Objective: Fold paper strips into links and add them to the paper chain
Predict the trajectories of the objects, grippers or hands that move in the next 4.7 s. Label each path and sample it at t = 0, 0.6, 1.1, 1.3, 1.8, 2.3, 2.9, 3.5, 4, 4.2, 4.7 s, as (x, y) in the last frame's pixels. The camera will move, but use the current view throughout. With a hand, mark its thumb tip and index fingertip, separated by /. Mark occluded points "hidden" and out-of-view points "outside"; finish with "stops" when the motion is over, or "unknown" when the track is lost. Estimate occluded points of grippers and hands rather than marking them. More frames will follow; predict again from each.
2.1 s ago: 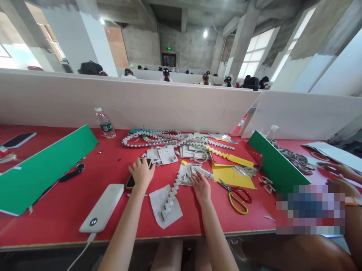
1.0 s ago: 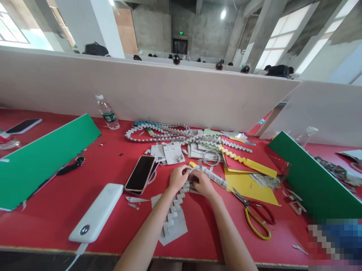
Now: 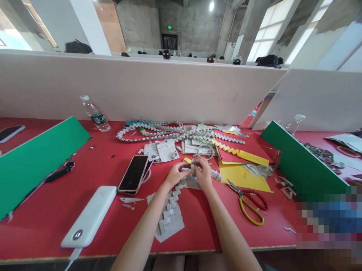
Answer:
left hand: (193, 171)/(193, 165) (192, 169)/(190, 164) (186, 166)/(187, 162) (187, 165)/(186, 161) (188, 165)/(185, 160) (188, 165)/(184, 159) (188, 165)/(185, 160) (187, 163)/(184, 160) (186, 171)/(186, 167) (185, 171)/(186, 168) (181, 166)/(181, 167)
right hand: (196, 167)/(192, 164) (193, 164)/(197, 164) (188, 169)/(186, 165) (188, 171)/(185, 168) (187, 166)/(187, 166) (191, 163)/(189, 164) (190, 163)/(191, 172) (189, 163)/(191, 172) (197, 159)/(197, 167) (193, 161)/(193, 169) (189, 164)/(189, 172)

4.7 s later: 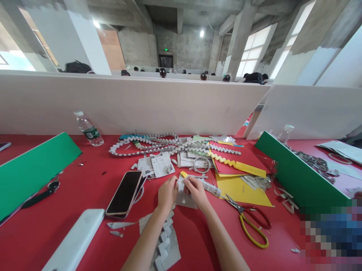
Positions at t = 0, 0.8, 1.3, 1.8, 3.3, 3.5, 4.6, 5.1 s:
short grey zigzag paper chain: (166, 230) (174, 223) (183, 212) (181, 214) (189, 208) (191, 208) (194, 200) (176, 195)
small folded paper strip link: (182, 182) (177, 186) (189, 176) (187, 178) (184, 176) (183, 177) (182, 183) (188, 176)
left hand: (177, 182)/(177, 183) (177, 174)/(176, 176) (185, 177)/(187, 179) (184, 178)/(185, 176) (180, 176)/(179, 173) (182, 176)/(181, 174) (177, 173)/(182, 173) (163, 168)/(169, 171)
right hand: (185, 179)/(185, 189) (180, 185)/(179, 192) (193, 174)/(190, 181) (191, 175)/(188, 182) (189, 176)/(184, 178) (187, 178)/(184, 177) (184, 185)/(185, 188) (192, 176)/(192, 180)

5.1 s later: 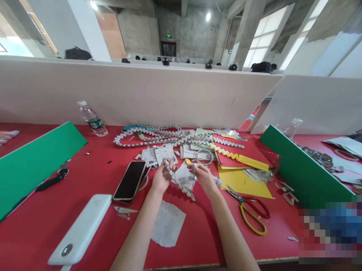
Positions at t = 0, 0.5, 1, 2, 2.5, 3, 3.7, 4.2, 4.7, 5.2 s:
left hand: (167, 159)/(172, 161) (179, 165)/(181, 172) (181, 165)/(182, 173) (182, 167)/(185, 171) (183, 167)/(186, 168) (183, 168)/(187, 169) (183, 167)/(186, 170) (185, 169)/(188, 172) (190, 173)/(189, 168) (190, 173)/(191, 164)
right hand: (195, 167)/(194, 171) (192, 169)/(192, 167) (192, 169)/(192, 169) (190, 171)/(190, 169) (191, 171)/(193, 170) (191, 171)/(192, 170) (193, 170)/(193, 169) (191, 172)/(192, 171) (192, 170)/(187, 166) (194, 170)/(193, 169)

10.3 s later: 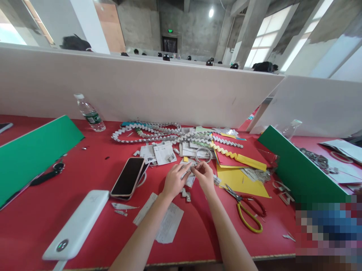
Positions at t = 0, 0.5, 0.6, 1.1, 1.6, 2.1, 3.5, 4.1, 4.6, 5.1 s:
short grey zigzag paper chain: (183, 188) (181, 189) (181, 189) (182, 190) (184, 183) (186, 182) (184, 183) (177, 183) (177, 184) (184, 184)
left hand: (190, 172)/(193, 162) (189, 171)/(191, 162) (190, 171)/(192, 162) (191, 172)/(193, 161) (191, 172)/(189, 167) (194, 177)/(192, 172) (185, 167)/(186, 169) (171, 160)/(173, 169) (178, 163)/(175, 166) (183, 167)/(185, 160)
right hand: (192, 167)/(198, 170) (192, 168)/(192, 162) (192, 168)/(192, 163) (193, 168)/(193, 163) (196, 168)/(195, 164) (194, 169)/(195, 166) (193, 171)/(190, 166) (191, 171)/(191, 167) (195, 168)/(194, 169) (195, 168)/(196, 168)

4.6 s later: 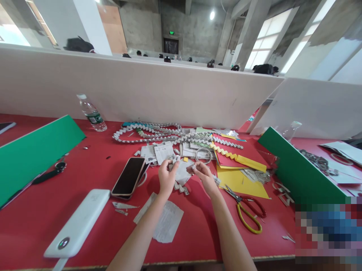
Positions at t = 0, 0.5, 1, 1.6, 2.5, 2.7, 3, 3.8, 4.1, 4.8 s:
short grey zigzag paper chain: (177, 184) (184, 184) (192, 179) (191, 179) (195, 181) (197, 191) (180, 192) (179, 192) (180, 193) (180, 188)
small folded paper strip link: (191, 169) (190, 165) (189, 165) (188, 164) (180, 163) (183, 165) (185, 166) (186, 166) (187, 166) (190, 165)
left hand: (178, 163)/(175, 166) (183, 167)/(185, 160) (187, 167)/(186, 165) (184, 165)/(181, 163) (186, 165)/(185, 160) (188, 167)/(185, 156) (187, 167)/(183, 156) (186, 167)/(183, 155) (187, 167)/(183, 157) (189, 169)/(190, 162)
right hand: (195, 168)/(195, 169) (195, 168)/(196, 168) (197, 167)/(198, 166) (195, 167)/(196, 167) (199, 164)/(200, 163) (197, 165)/(198, 164) (193, 167)/(194, 168) stops

